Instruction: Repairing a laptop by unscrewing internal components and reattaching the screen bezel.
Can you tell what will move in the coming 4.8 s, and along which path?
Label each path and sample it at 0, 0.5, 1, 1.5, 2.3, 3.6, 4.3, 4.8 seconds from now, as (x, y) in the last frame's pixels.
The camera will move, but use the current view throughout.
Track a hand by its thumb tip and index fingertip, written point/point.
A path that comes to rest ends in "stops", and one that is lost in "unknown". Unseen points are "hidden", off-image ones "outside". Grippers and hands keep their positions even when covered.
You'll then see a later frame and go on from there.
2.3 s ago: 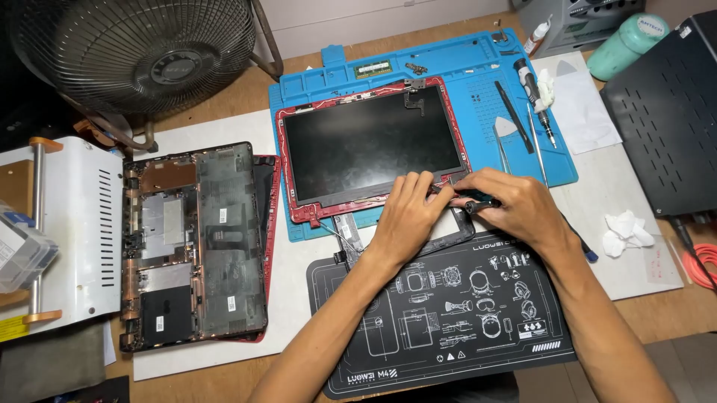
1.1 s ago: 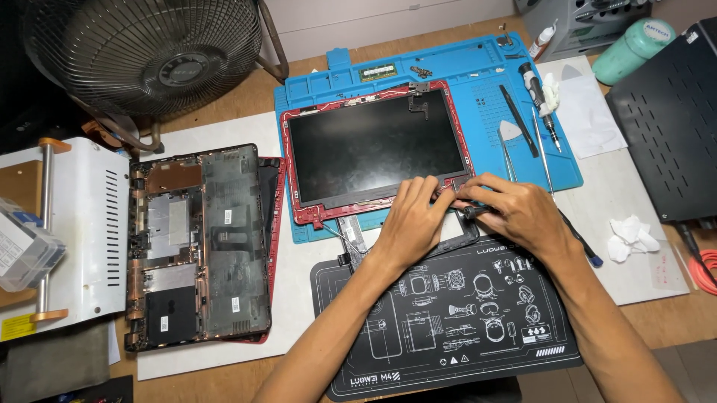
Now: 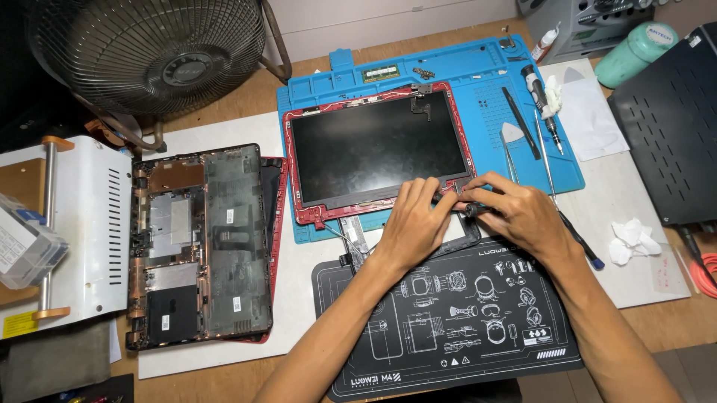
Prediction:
black precision screwdriver: (473, 207) (470, 210) (464, 208) (462, 210) (483, 183) (529, 125) (524, 119) (484, 162)
left hand: (447, 209)/(449, 205) (444, 208)/(445, 204) (441, 205)/(441, 205) (436, 209)/(439, 203) (436, 209)/(444, 193) (432, 209)/(443, 192) (435, 201)/(437, 190) (433, 194)/(429, 179)
right hand: (467, 211)/(465, 207) (465, 212)/(461, 205) (466, 211)/(461, 208) (464, 214)/(459, 205) (484, 189)/(477, 180) (527, 131)/(537, 123) (528, 119)/(537, 113) (496, 154)/(496, 147)

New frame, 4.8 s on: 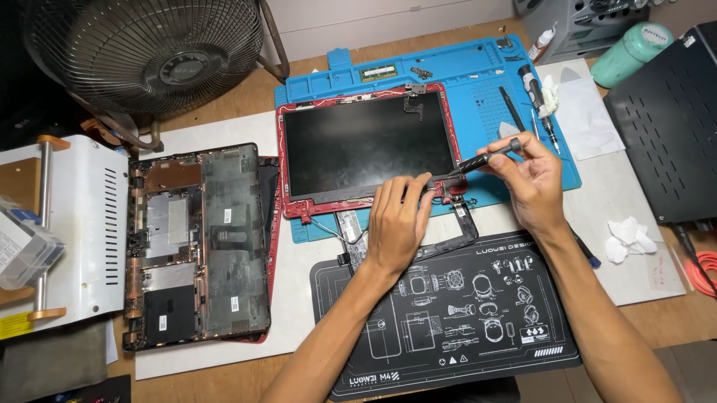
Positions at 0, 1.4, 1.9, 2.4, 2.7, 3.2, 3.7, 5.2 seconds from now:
black precision screwdriver: (482, 160) (477, 166) (471, 163) (500, 143) (488, 149) stops
left hand: (431, 193)/(427, 177) (432, 192)/(426, 196) (434, 193)/(426, 196) (453, 204)/(434, 175) (457, 212)/(438, 184) stops
right hand: (493, 152)/(494, 146) (489, 158)/(488, 151) (469, 167)/(476, 150) (498, 149)/(544, 117) (485, 157)/(509, 136) (478, 158)/(492, 139) (471, 157)/(497, 138) (473, 157)/(498, 127)

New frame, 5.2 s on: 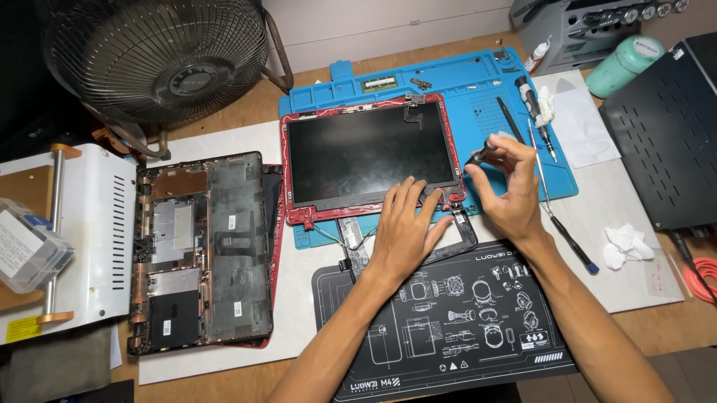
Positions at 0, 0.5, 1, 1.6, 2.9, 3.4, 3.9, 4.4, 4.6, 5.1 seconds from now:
red laptop screen assembly: (371, 158) (371, 158) (371, 158) (371, 158) (371, 158) (368, 157) (378, 163) (386, 173) (386, 175) (378, 176)
black precision screwdriver: (481, 154) (479, 157) (481, 155) (490, 154) (492, 162) (493, 163) (504, 161) (504, 150) (466, 124) (423, 96)
left hand: (452, 217)/(438, 193) (452, 217)/(438, 193) (452, 225)/(438, 197) (449, 223)/(437, 197) (319, 188)/(315, 175) (319, 192)/(304, 185) (331, 195)/(321, 203) (328, 195)/(326, 208) (322, 193)/(323, 196) (311, 191)/(313, 195)
right hand: (471, 166)/(495, 137) (471, 167)/(495, 140) (476, 163)/(496, 135) (486, 158)/(515, 131) (495, 153)/(498, 124) (498, 156)/(486, 127) (506, 156)/(494, 125) (484, 150)/(475, 140) (445, 132)/(443, 120) (409, 112)/(425, 99)

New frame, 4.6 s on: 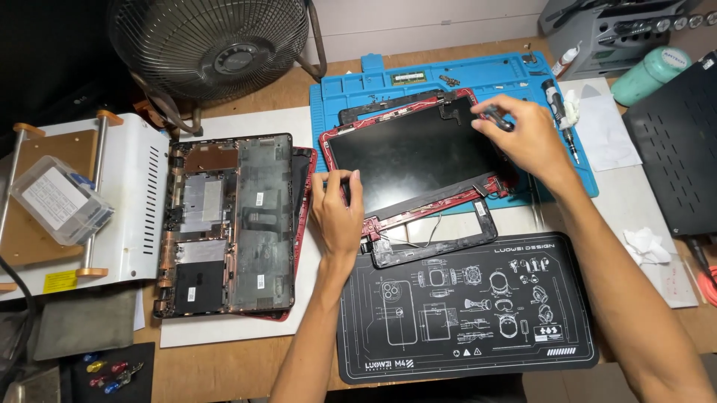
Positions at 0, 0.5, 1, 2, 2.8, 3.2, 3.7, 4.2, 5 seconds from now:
black precision screwdriver: (497, 118) (454, 91) (447, 128) (381, 242) (376, 256) (379, 252) (378, 252) (404, 192) (534, 114)
metal laptop hinge: (448, 107) (444, 107) (427, 147) (365, 214) (363, 234) stops
left hand: (354, 175)/(353, 178) (344, 171)/(344, 176) (343, 170)/(343, 178) (329, 200)/(337, 190) (352, 213)/(352, 191) (355, 214)/(359, 193) stops
right hand: (477, 124)/(474, 113) (439, 106)/(456, 94) (428, 139)/(436, 133) (391, 236)/(379, 229) (387, 254)/(376, 248) (386, 251)/(383, 248) (383, 252)/(384, 247) (415, 197)/(402, 186) (536, 116)/(545, 113)

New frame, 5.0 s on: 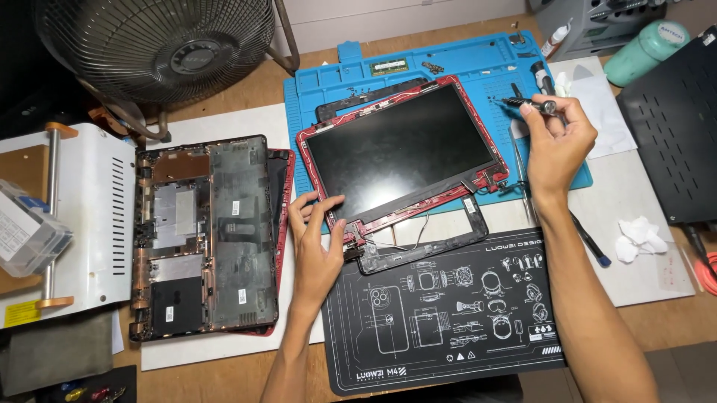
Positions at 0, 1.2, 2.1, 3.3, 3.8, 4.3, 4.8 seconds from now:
black precision screwdriver: (524, 104) (395, 179) (377, 200) (375, 209) (374, 214) (371, 224) (365, 224)
right hand: (526, 106)/(535, 103) (407, 179)/(407, 164) (389, 200)/(387, 186) (385, 209)/(389, 201) (384, 216)/(397, 189) (377, 228)/(386, 220) (369, 228)/(372, 222)

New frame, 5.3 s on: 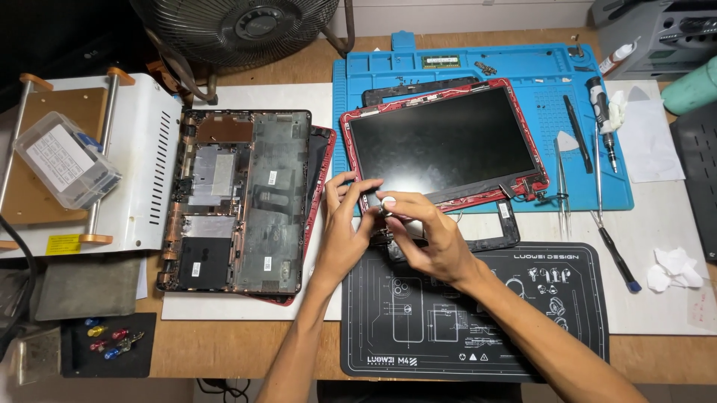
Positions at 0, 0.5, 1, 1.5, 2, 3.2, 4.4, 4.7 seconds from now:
right hand: (385, 221)/(382, 203) (388, 225)/(399, 205) (390, 223)/(395, 208) (390, 220)/(391, 202) (391, 223)/(394, 206) (392, 217)/(393, 194) (395, 223)/(405, 204) (391, 223)/(398, 205)

